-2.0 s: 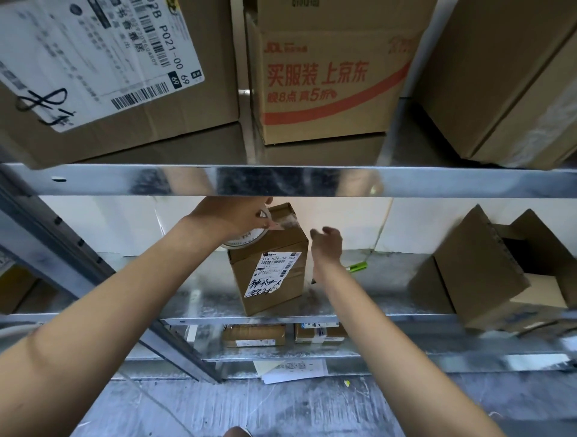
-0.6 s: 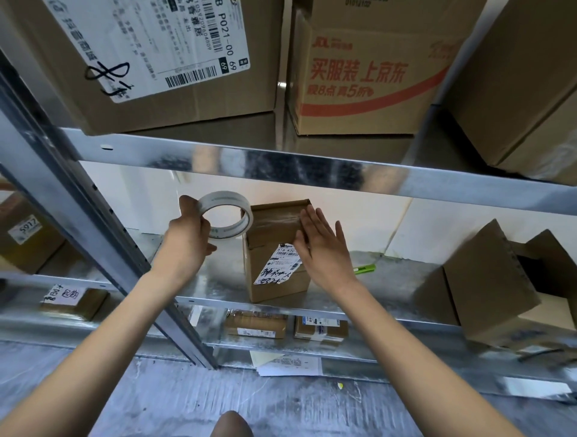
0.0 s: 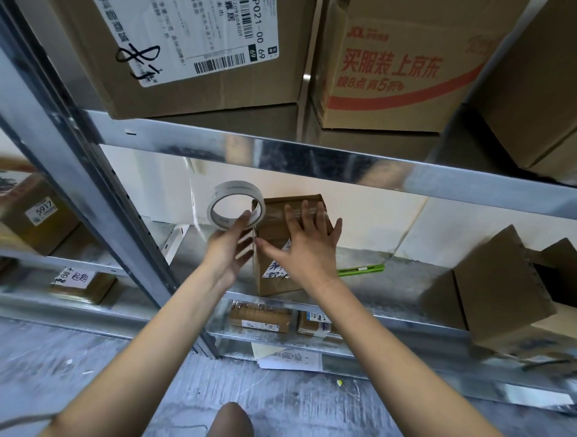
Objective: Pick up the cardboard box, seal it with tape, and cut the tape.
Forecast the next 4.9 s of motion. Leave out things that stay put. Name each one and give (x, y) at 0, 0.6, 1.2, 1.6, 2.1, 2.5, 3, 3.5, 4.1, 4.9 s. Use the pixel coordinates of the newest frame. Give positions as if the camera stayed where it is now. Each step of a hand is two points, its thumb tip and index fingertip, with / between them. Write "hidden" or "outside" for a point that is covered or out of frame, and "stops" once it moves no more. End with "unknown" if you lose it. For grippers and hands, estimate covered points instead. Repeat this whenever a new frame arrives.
small cardboard box with slanted white label: (287, 245) (286, 245) (296, 244) (288, 259) (295, 264) (294, 261) (292, 262) (290, 261) stops
roll of clear tape with white core: (236, 205) (224, 221) (252, 220) (311, 232) (292, 232) (298, 232) (263, 225) (254, 223) (238, 221) (222, 234)
left hand: (249, 215)/(245, 219) (228, 237)/(237, 234) (259, 229)/(263, 236) (295, 231)/(290, 229) (274, 229)/(267, 225) (281, 234)/(269, 229) (247, 222)/(244, 216) (236, 217)/(231, 222) (216, 218)/(214, 218) (189, 237)/(198, 228)
right hand: (259, 240)/(288, 205) (256, 243)/(291, 204) (291, 236)/(319, 215) (332, 261)/(340, 241) (335, 268)/(340, 241) (300, 259)/(320, 242) (296, 258)/(324, 237) (273, 260)/(308, 236) (274, 261)/(308, 236) (274, 260)/(299, 233)

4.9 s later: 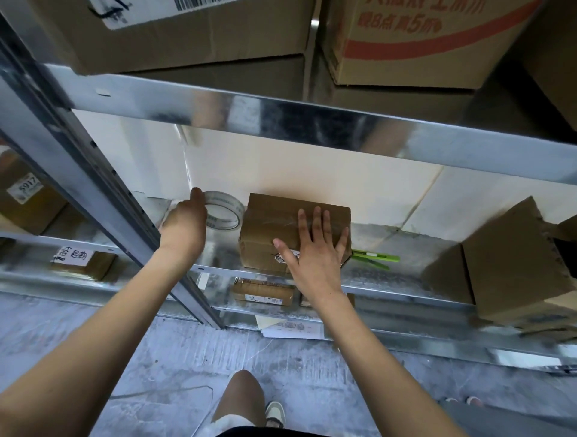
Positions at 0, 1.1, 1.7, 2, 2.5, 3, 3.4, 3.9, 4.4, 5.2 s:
small cardboard box with slanted white label: (293, 236) (280, 224) (275, 229) (273, 226) (265, 221) (293, 228) (293, 226) (297, 230) (295, 228) (295, 224)
roll of clear tape with white core: (221, 211) (202, 260) (202, 271) (204, 273) (219, 177) (309, 186) (282, 173) (286, 182) (225, 217) (257, 258)
left hand: (186, 214)/(195, 205) (226, 241)/(233, 222) (226, 273)/(194, 231) (226, 279)/(233, 279) (225, 185)/(231, 190) (285, 188)/(275, 182) (259, 172)/(252, 170) (257, 179)/(251, 182) (198, 217)/(203, 214) (261, 224)/(272, 198)
right hand: (278, 239)/(304, 208) (239, 266)/(236, 225) (242, 284)/(237, 219) (244, 279)/(215, 209) (254, 234)/(286, 160) (286, 241)/(318, 191) (299, 229)/(335, 186) (261, 233)/(319, 181) (261, 235)/(286, 183) (277, 234)/(281, 187)

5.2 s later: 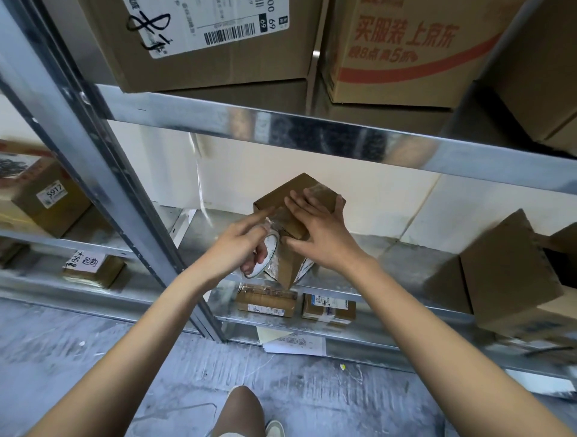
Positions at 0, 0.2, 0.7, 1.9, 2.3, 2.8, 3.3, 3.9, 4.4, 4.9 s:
small cardboard box with slanted white label: (298, 230) (294, 229) (298, 225) (296, 220) (297, 225) (300, 227) (300, 227) (292, 259) (293, 261) (298, 259)
roll of clear tape with white core: (261, 254) (257, 257) (261, 273) (253, 271) (255, 275) (207, 245) (215, 242) stops
green utility knife: (353, 275) (353, 275) (353, 275) (264, 243) (278, 257) (362, 243) (370, 265) stops
left hand: (266, 226)/(277, 203) (266, 238)/(280, 209) (270, 245)/(278, 212) (269, 246)/(274, 210) (276, 255)/(264, 204) (223, 250)/(217, 244) (237, 247)/(235, 235) (286, 220)/(290, 217) (287, 223)/(295, 219) (284, 228)/(290, 228)
right hand: (281, 236)/(285, 195) (280, 236)/(282, 194) (341, 236)/(353, 224) (286, 244)/(286, 248) (311, 263)/(303, 260) (376, 253)/(373, 251) (346, 230)/(361, 221) (334, 242)/(335, 244) (306, 205)/(319, 196) (281, 239)/(305, 221)

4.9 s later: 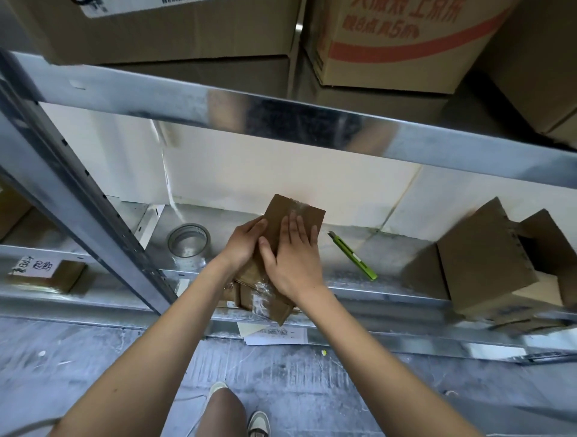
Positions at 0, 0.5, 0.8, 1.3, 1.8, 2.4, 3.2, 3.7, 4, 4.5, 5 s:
small cardboard box with slanted white label: (281, 257) (280, 256) (282, 256) (279, 256) (283, 261) (302, 232) (314, 240) (316, 238) (318, 241) (316, 244) (317, 251)
left hand: (264, 224)/(271, 224) (267, 222)/(274, 225) (266, 222)/(275, 225) (250, 222)/(278, 254) (247, 257)/(259, 285) (255, 218)/(267, 208) (270, 217)/(264, 202) (266, 219)/(266, 202) (268, 215)/(268, 201) (268, 209)/(264, 200) (242, 219)/(269, 231)
right hand: (263, 238)/(287, 216) (243, 305)/(267, 267) (248, 319)/(259, 287) (268, 320)/(264, 274) (285, 293)/(290, 255) (353, 224)/(348, 220) (371, 250)/(359, 247) (262, 237)/(271, 215) (300, 242)/(301, 220) (340, 242)/(347, 225) (348, 268)/(357, 254)

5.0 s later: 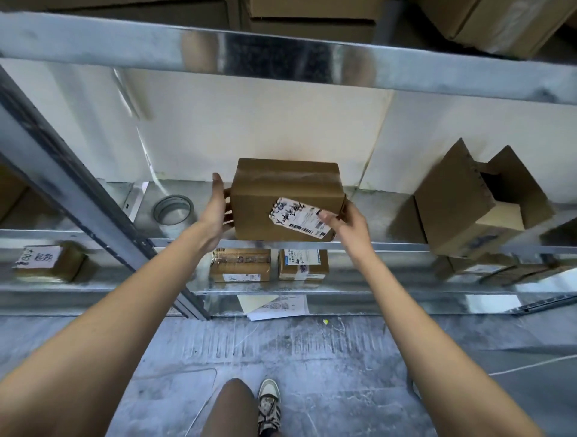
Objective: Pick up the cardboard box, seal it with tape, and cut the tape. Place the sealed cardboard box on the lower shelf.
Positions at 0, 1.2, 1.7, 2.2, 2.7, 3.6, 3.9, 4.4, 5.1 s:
small cardboard box with slanted white label: (288, 200) (348, 340) (365, 279) (342, 259) (344, 259) (343, 272) stops
cardboard box with black lettering on flap: (480, 203) (480, 203) (480, 203) (480, 203) (480, 203) (480, 203) (460, 211) (361, 195) (255, 191)
left hand: (214, 175)/(243, 188) (323, 319)/(329, 319) (345, 271)/(338, 266) (325, 258)/(319, 247) (343, 260)/(337, 259) (481, 191)/(457, 193) (513, 194)/(462, 193) (346, 144)/(350, 147) (204, 144)/(210, 147)
right hand: (319, 214)/(329, 203) (412, 343)/(406, 342) (401, 281)/(399, 281) (371, 260)/(366, 260) (379, 259)/(379, 261) (552, 235)/(530, 240) (547, 216)/(513, 221) (432, 182)/(428, 183) (277, 197)/(295, 173)

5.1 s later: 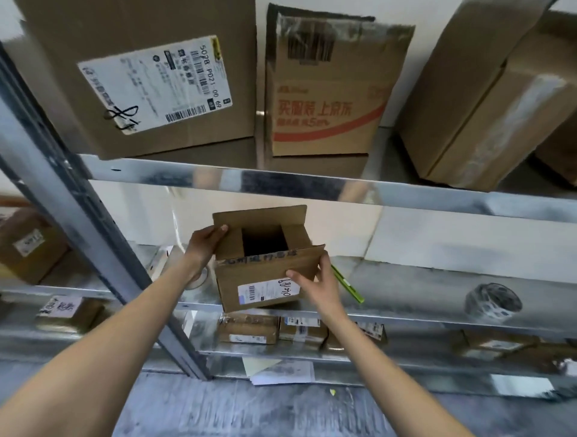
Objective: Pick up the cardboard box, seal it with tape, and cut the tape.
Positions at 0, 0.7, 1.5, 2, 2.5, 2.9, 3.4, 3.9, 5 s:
roll of clear tape with white core: (197, 278) (197, 278) (195, 275) (230, 218) (251, 238) (260, 242) (262, 238) (264, 239) (266, 236)
cardboard box with black lettering on flap: (267, 261) (269, 271) (272, 275) stops
left hand: (227, 226)/(231, 227) (231, 235)/(238, 227) (198, 291)/(198, 277) (222, 211)/(227, 204) (249, 232)/(258, 236) (264, 252)/(261, 226) (275, 244)/(271, 226) (277, 247)/(263, 227) (276, 240)/(267, 233)
right hand: (286, 275)/(303, 254) (286, 260)/(313, 253) (289, 264)/(274, 246) (287, 260)/(274, 249) (262, 217)/(268, 210) (265, 222)/(262, 218) (265, 233)/(266, 217) (268, 224)/(271, 225) (270, 218)/(275, 217)

